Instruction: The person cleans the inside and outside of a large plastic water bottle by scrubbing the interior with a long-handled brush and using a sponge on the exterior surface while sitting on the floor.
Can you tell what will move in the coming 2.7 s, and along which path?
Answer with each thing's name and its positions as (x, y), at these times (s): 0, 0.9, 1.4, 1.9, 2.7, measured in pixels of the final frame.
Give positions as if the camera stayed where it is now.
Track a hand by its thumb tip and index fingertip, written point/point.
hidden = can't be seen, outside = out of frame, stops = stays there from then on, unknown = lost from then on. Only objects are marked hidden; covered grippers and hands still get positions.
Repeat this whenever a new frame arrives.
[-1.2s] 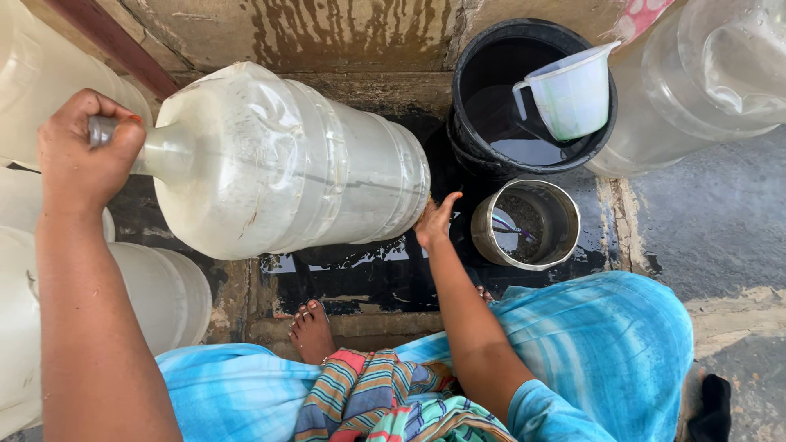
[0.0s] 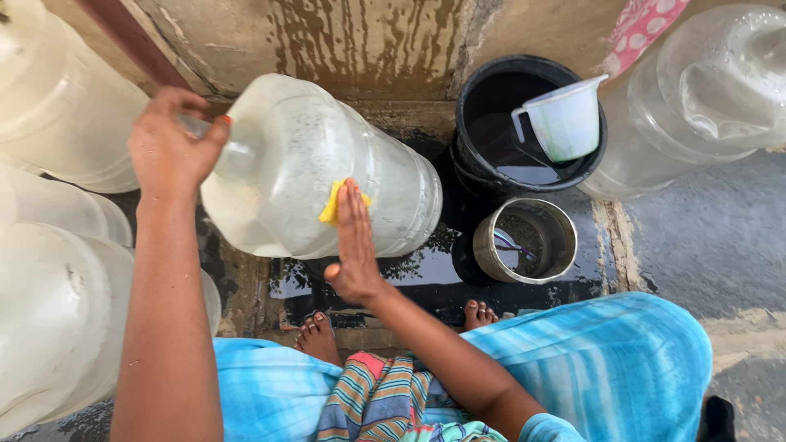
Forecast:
large translucent plastic water bottle: (322, 172) (313, 186) (329, 182) (308, 169) (306, 163)
yellow sponge: (340, 201) (334, 113) (335, 146) (337, 176) (340, 193)
left hand: (225, 127)/(200, 108) (260, 123)/(228, 108) (287, 116)/(267, 111) (259, 116)/(238, 110) (231, 112)/(210, 112)
right hand: (345, 250)/(360, 187) (321, 134)/(344, 92) (252, 269)/(242, 241) (315, 240)/(343, 172) (308, 240)/(356, 177)

